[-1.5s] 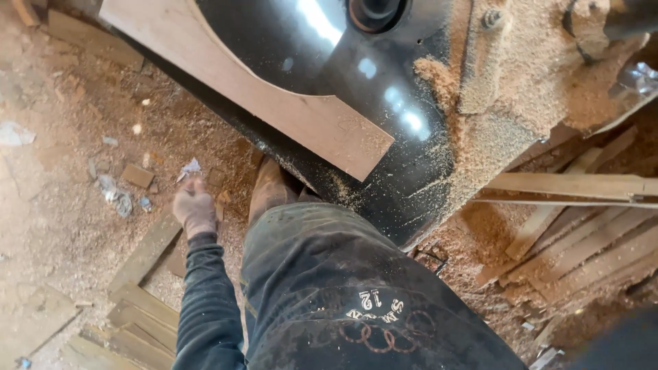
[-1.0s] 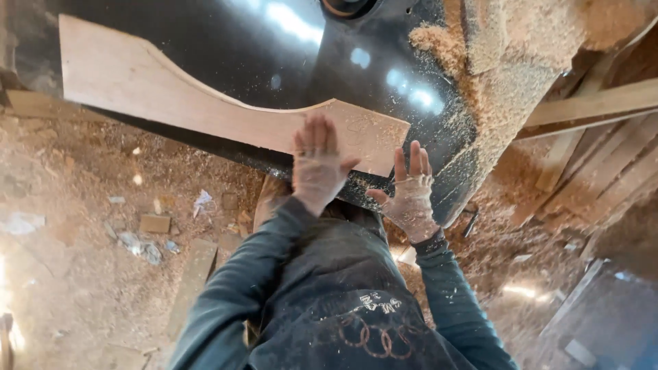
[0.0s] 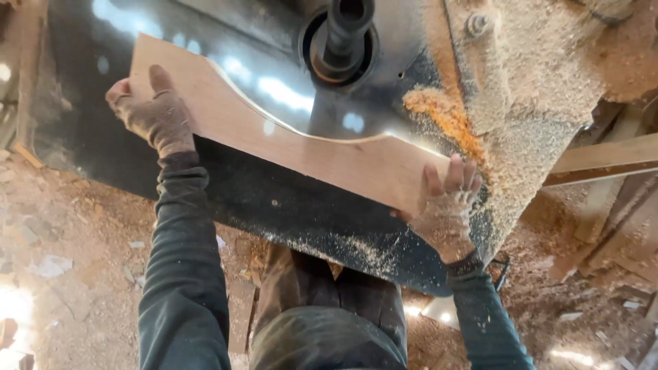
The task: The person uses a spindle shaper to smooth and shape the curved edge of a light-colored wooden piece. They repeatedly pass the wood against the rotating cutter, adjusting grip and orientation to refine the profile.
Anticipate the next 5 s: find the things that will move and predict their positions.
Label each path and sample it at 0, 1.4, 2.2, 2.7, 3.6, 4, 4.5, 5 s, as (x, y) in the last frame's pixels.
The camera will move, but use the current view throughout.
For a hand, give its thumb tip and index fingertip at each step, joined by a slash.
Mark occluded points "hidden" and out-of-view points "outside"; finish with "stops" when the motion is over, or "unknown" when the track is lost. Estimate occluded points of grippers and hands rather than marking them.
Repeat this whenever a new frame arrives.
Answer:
curved light wooden board: (286, 148) (304, 93) (301, 91) (300, 91) (304, 97) (319, 146) (351, 161) (353, 155)
left hand: (153, 66)/(130, 79) outside outside outside outside (217, 41)/(202, 42) (252, 65)/(238, 57) (254, 52)/(239, 46)
right hand: (391, 211)/(430, 164) (396, 159)/(443, 126) (391, 154)/(436, 120) (387, 145)/(433, 110) (392, 157)/(439, 122) (420, 213)/(456, 177) (432, 237)/(469, 205) (431, 231)/(472, 198)

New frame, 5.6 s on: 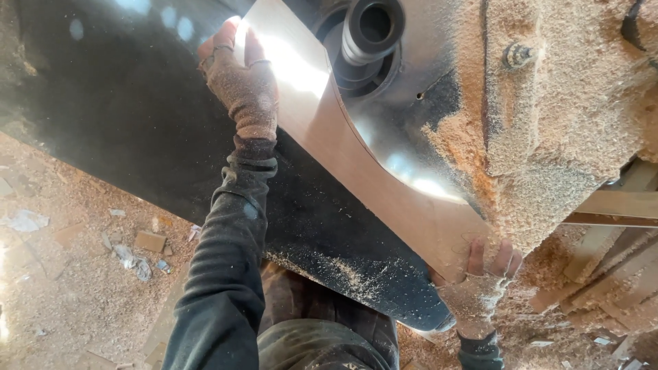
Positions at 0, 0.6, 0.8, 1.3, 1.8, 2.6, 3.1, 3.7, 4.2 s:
curved light wooden board: (352, 170) (338, 130) (339, 124) (336, 113) (328, 95) (333, 162) (342, 171) (345, 163) (344, 155)
left hand: (250, 35)/(234, 21) (227, 21)/outside (223, 14)/outside outside outside (246, 48)/(229, 38) (257, 53)/(236, 43) (254, 40)/(235, 31) (249, 27)/(234, 17)
right hand: (427, 262)/(479, 240) (421, 238)/(477, 211) (419, 235)/(476, 206) (407, 223)/(463, 191) (403, 209)/(459, 177) (428, 273)/(476, 249) (430, 277)/(480, 253) (435, 267)/(481, 242) (430, 258)/(480, 235)

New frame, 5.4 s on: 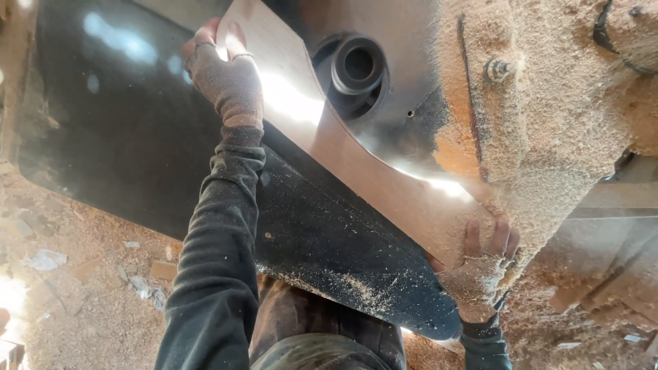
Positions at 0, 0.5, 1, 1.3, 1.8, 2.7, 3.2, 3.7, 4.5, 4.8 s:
curved light wooden board: (333, 146) (331, 140) (326, 134) (324, 127) (318, 117) (344, 193) (346, 190) (346, 181) (343, 164) (340, 159)
left hand: (227, 27)/(219, 23) (223, 9)/(211, 8) outside outside outside (254, 98)/(240, 90) (258, 91)/(240, 84) (254, 82)/(236, 75) (243, 60)/(232, 51) (240, 52)/(230, 43)
right hand: (425, 251)/(475, 222) (422, 246)/(472, 213) (415, 241)/(466, 207) (410, 236)/(459, 200) (402, 224)/(449, 186) (449, 290)/(487, 260) (444, 285)/(487, 260) (446, 278)/(489, 250) (440, 260)/(486, 233) (435, 254)/(485, 228)

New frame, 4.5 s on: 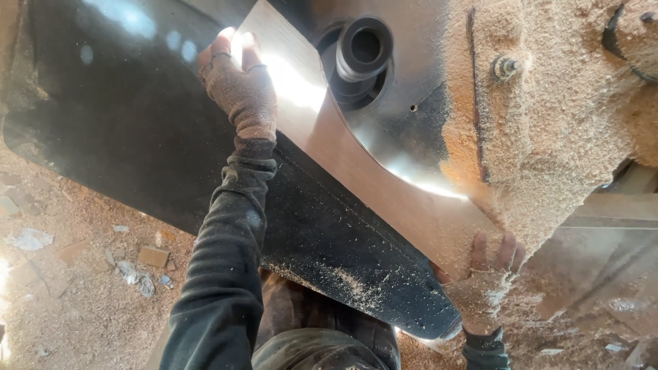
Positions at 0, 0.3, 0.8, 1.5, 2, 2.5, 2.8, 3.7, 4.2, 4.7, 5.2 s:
curved light wooden board: (341, 156) (339, 150) (338, 140) (338, 128) (333, 123) (329, 117) (326, 110) (317, 97) (335, 174) (348, 184) (349, 176)
left hand: (245, 41)/(235, 31) (242, 32)/(232, 22) (237, 12)/(228, 8) outside outside outside outside outside (244, 69)/(227, 59) (258, 75)/(241, 66) (258, 64)/(239, 57)
right hand: (433, 260)/(482, 235) (429, 254)/(481, 229) (427, 247)/(479, 222) (424, 243)/(476, 214) (419, 238)/(471, 206) (411, 232)/(464, 199) (408, 227)/(461, 193) (400, 206)/(447, 175) (428, 281)/(473, 254) (444, 284)/(487, 257) (445, 276)/(488, 249)

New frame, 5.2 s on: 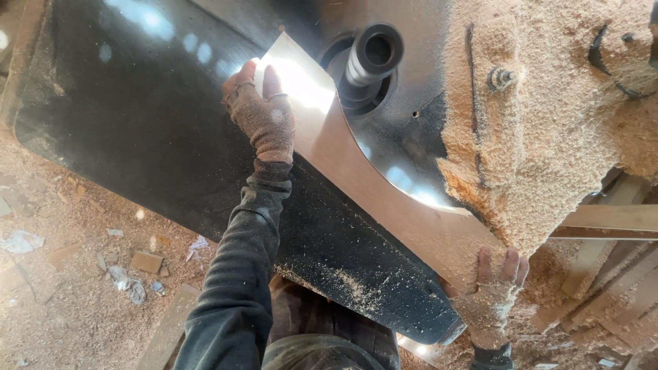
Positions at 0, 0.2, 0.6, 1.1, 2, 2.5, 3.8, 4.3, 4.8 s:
curved light wooden board: (354, 177) (353, 170) (349, 160) (348, 147) (345, 130) (342, 122) (335, 102) (330, 95) (319, 123)
left hand: (271, 69)/(252, 61) (268, 64)/(251, 55) (263, 50)/(251, 42) (257, 30)/(248, 24) outside outside outside outside outside
right hand: (445, 278)/(486, 250) (444, 275)/(486, 246) (437, 261)/(484, 236) (434, 255)/(482, 226) (427, 242)/(475, 211) (420, 236)/(470, 204) (414, 215)/(458, 184) (406, 208)/(450, 179) (393, 229)/(439, 198)

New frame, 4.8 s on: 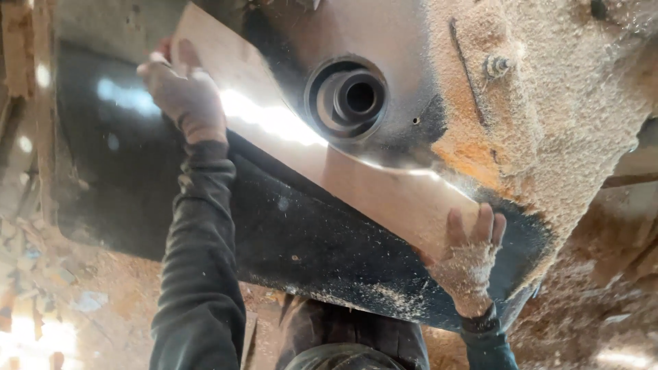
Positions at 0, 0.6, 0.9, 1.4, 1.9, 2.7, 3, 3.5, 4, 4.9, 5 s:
curved light wooden board: (319, 164) (359, 208) (361, 205) (360, 202) (358, 194) (348, 173) (346, 166) (344, 160) (339, 155) (323, 147) (325, 155)
left hand: (181, 43)/(173, 46) (259, 137)/(245, 128) (260, 124)/(244, 121) (259, 122)/(242, 117) (252, 112)/(238, 105) (236, 84)/(228, 80) (230, 74)/(222, 72) (224, 59)/(215, 60) (214, 45)/(204, 45) (190, 23)/(180, 24) (193, 38)/(186, 37)
right hand: (418, 247)/(456, 210) (479, 288)/(516, 257) (475, 281)/(515, 254) (474, 280)/(513, 252) (473, 274)/(511, 243) (458, 257)/(503, 226) (455, 252)/(500, 221) (449, 247)/(495, 214) (442, 244)/(488, 208) (425, 234)/(468, 197) (426, 242)/(471, 206)

